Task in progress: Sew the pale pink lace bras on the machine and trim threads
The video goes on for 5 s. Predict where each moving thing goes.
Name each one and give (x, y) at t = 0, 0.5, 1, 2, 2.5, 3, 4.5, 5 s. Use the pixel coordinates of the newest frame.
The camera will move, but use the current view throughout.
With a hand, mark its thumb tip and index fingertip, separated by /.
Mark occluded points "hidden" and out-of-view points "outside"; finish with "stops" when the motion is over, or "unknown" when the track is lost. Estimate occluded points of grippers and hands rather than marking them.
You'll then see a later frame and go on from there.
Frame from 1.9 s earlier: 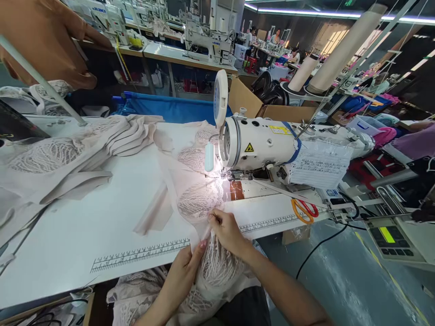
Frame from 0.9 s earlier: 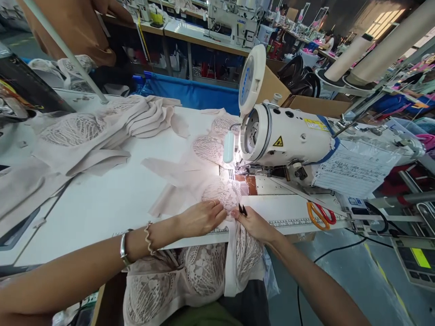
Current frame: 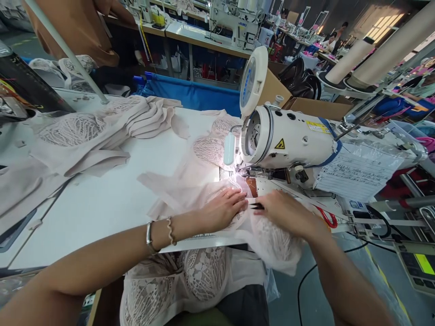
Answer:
pale pink lace bra: (241, 215) (235, 207) (237, 215) (237, 213) (238, 213) (237, 212) (234, 213) (236, 204)
small thread snips with black blades: (258, 206) (247, 183) (242, 188) (239, 191) (239, 190) (239, 192) (248, 211) (248, 198)
left hand: (237, 210)/(247, 203) (238, 194)/(238, 182) (240, 199)/(235, 189) (237, 198)/(238, 180) (238, 198)/(237, 183) (238, 196)/(237, 179) unknown
right hand: (252, 210)/(257, 216) (244, 182)/(243, 185) (242, 185)/(241, 184) (246, 188)/(237, 178) (245, 188)/(237, 178) (248, 190)/(237, 178) (244, 202)/(248, 211) (255, 196)/(239, 180)

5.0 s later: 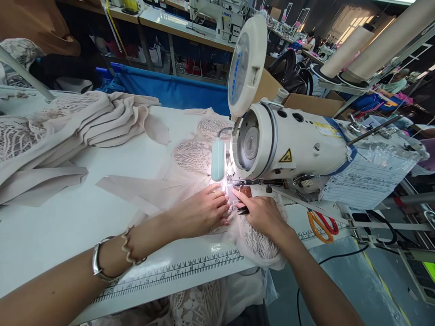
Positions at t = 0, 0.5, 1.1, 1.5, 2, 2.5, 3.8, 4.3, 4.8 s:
pale pink lace bra: (231, 222) (230, 217) (231, 209) (234, 211) (233, 208) (230, 198) stops
pale pink lace bra: (198, 149) (198, 149) (198, 149) (198, 149) (198, 149) (198, 149) (102, 133) (131, 214) (168, 315)
small thread snips with black blades: (243, 210) (243, 207) (244, 201) (255, 205) (251, 214) (246, 203) (177, 180) (179, 184) (213, 287)
left hand: (231, 218)/(227, 217) (228, 214)/(227, 204) (229, 215)/(228, 198) (230, 214)/(226, 201) (232, 217)/(228, 201) (230, 206)/(226, 194) (18, 71)/(71, 81) unknown
right hand: (251, 208)/(233, 189) (251, 204)/(232, 191) (246, 194)/(232, 191) (251, 207)/(244, 198) (259, 203)/(238, 200) (252, 197)/(234, 193) (179, 165)/(175, 182) (182, 170)/(178, 193) (186, 304)/(204, 306)

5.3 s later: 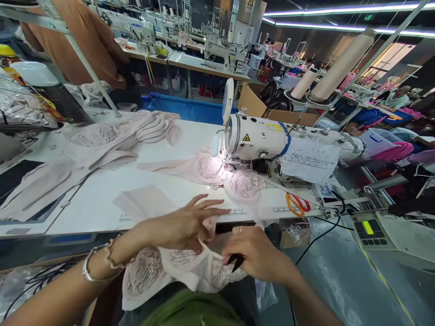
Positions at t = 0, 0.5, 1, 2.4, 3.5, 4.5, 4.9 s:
pale pink lace bra: (196, 263) (197, 267) (190, 266) (206, 254) (210, 248) (226, 243) (229, 247)
small thread snips with black blades: (236, 261) (246, 236) hidden (259, 257) (271, 237) (263, 234) (260, 237)
left hand: (202, 242)/(201, 249) (191, 229)/(173, 243) (198, 223)/(184, 236) (206, 235)/(204, 237) (208, 243)/(206, 237) (235, 237)/(224, 249) (245, 241)/(243, 238)
right hand: (235, 253)/(223, 263) (234, 241)/(249, 248) (225, 258)/(222, 253) (242, 260)/(248, 269) (253, 239)/(260, 246) (247, 231)/(255, 238) (244, 235)/(248, 233)

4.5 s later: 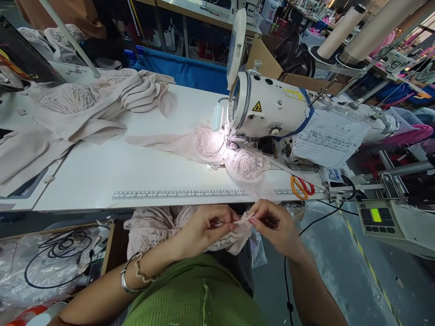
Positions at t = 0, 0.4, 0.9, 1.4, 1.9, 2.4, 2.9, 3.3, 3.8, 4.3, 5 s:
pale pink lace bra: (228, 234) (231, 237) (231, 234) (231, 234) (223, 232) (254, 259) (182, 229) stops
small thread snips with black blades: (268, 222) (265, 225) (261, 228) (257, 232) (255, 234) (334, 262) (226, 220) (234, 214) (248, 155) (239, 161) (238, 154)
left hand: (237, 223)/(225, 234) (247, 227)/(245, 223) (246, 218)/(246, 222) (243, 219)/(244, 225) (238, 205)/(238, 211) (233, 254)/(244, 244) unknown
right hand: (250, 217)/(258, 224) (246, 221)/(251, 220) (259, 211)/(250, 220) (243, 212)/(245, 212) (245, 236)/(256, 244) (313, 270)/(296, 257) (231, 221)/(227, 220) (229, 200)/(231, 201) (247, 152)/(246, 155) (246, 158)/(229, 152) (234, 156)/(237, 158)

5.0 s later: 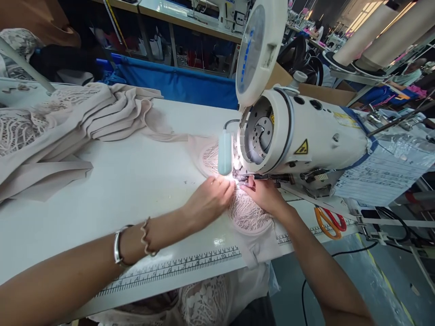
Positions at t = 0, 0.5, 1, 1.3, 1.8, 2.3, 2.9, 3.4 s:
pale pink lace bra: (235, 190) (234, 192) (230, 194) (228, 195) (223, 195) (214, 186) (210, 182) (208, 179)
small thread snips with black blades: (247, 183) (249, 194) stops
left hand: (227, 191)/(229, 189) (222, 199)/(235, 187) (221, 185)/(232, 184) (224, 185)/(234, 185) (229, 195)/(230, 202) (226, 189)/(232, 196) (224, 188)/(231, 194) (227, 189)/(233, 188)
right hand: (243, 187)/(247, 189) (255, 190)/(240, 183) (254, 189)/(236, 183) (253, 191)/(236, 183) (254, 193)/(237, 187) (254, 192)/(235, 187) (250, 190)/(236, 186) (251, 189)/(237, 189)

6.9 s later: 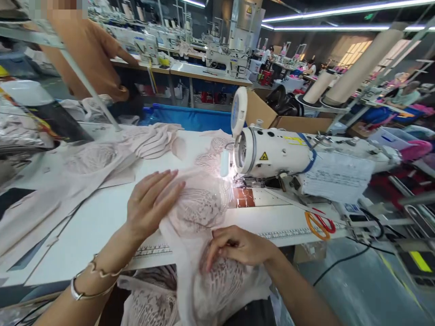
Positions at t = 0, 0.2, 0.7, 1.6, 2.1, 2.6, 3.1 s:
pale pink lace bra: (197, 231) (212, 226) (215, 227) (215, 230) (209, 234) (199, 229) (211, 228)
small thread snips with black blades: (230, 243) (230, 236) (232, 221) (231, 222) (216, 236) (201, 239) (230, 229)
left hand: (169, 196)/(174, 187) (188, 211)/(186, 214) (210, 229)/(204, 248) (202, 212)/(209, 219) (201, 201)/(193, 221) (191, 199)/(184, 225) (172, 176)/(156, 169)
right hand: (214, 251)/(208, 275) (224, 234)/(217, 243) (220, 215)/(226, 230) (217, 227)/(228, 233) (206, 241)/(219, 251) (198, 244)/(203, 250) (221, 230)/(227, 239)

